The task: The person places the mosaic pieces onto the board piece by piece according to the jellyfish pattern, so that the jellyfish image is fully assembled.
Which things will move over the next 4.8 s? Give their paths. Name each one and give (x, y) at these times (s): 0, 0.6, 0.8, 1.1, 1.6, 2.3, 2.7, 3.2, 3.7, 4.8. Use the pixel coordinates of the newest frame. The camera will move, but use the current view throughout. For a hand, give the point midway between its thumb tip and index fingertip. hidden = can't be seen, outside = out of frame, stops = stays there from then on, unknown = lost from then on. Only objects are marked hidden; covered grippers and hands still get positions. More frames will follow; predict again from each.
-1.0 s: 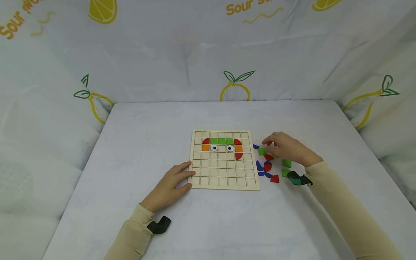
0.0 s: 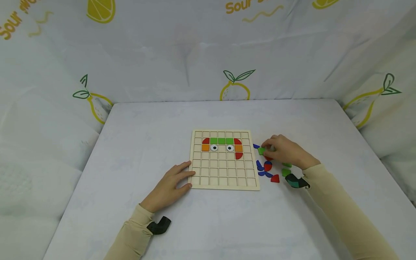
red quarter-circle tile: (268, 158) (267, 156) (268, 156) (269, 155) (270, 154) (263, 147) (235, 145) (213, 151) (205, 156) (206, 155)
right hand: (268, 152) (272, 160) (272, 157) (274, 156) (275, 154) (268, 150) (239, 147) (217, 153) (211, 158) (209, 156)

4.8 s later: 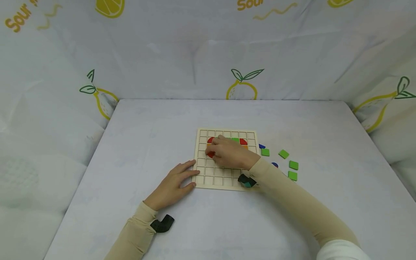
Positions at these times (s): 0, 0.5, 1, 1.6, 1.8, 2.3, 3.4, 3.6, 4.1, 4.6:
green square tile: (265, 152) (265, 152) (265, 152) (265, 152) (265, 152) (265, 152) (262, 146) (255, 145) (241, 150) (237, 154)
right hand: (215, 156) (215, 148) (224, 141) (260, 136) (267, 137) (271, 149) (266, 149) (259, 147) (244, 152) (240, 157)

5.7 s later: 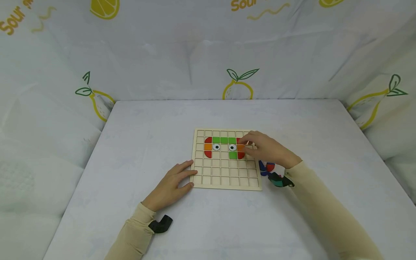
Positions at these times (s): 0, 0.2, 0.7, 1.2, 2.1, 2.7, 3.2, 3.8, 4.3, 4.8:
green square tile: hidden hidden hidden (280, 152) (258, 138) (235, 140) (225, 149) (224, 154) stops
right hand: (246, 148) (259, 145) (279, 150) (281, 155) (259, 142) (236, 145) (226, 154) (226, 159) (226, 158) (250, 148)

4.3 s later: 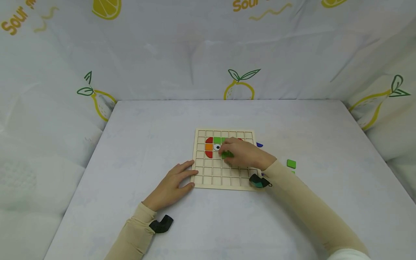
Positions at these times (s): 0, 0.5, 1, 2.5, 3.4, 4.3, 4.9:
green square tile: (291, 164) (291, 164) (291, 164) (290, 161) (263, 140) (231, 140) (220, 147)
right hand: (227, 159) (251, 148) (284, 150) (295, 163) (267, 141) (233, 143) (222, 150)

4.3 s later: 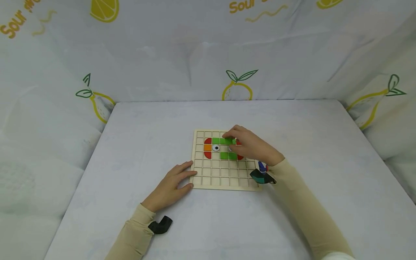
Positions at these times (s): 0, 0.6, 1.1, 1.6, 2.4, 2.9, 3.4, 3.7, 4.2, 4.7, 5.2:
green square tile: (229, 141) (218, 148) (216, 153) stops
blue semicircle tile: (271, 163) (271, 163) (271, 163) (271, 163) (271, 163) (271, 163) (271, 163) (271, 163) (271, 163) (272, 163) (269, 153)
right hand: (231, 143) (221, 150) (218, 153) (218, 155) (227, 144) (254, 136) (276, 149) (277, 158) (277, 165) (278, 166) (273, 155)

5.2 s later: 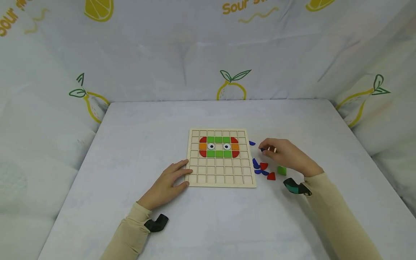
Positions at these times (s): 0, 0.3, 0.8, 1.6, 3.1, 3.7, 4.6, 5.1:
green square tile: (281, 170) (281, 170) (281, 170) (281, 170) (234, 139) (222, 150) (220, 159) (220, 160)
right hand: (266, 153) (260, 149) (260, 150) (283, 168) (237, 142) (225, 153) (223, 163) (222, 163)

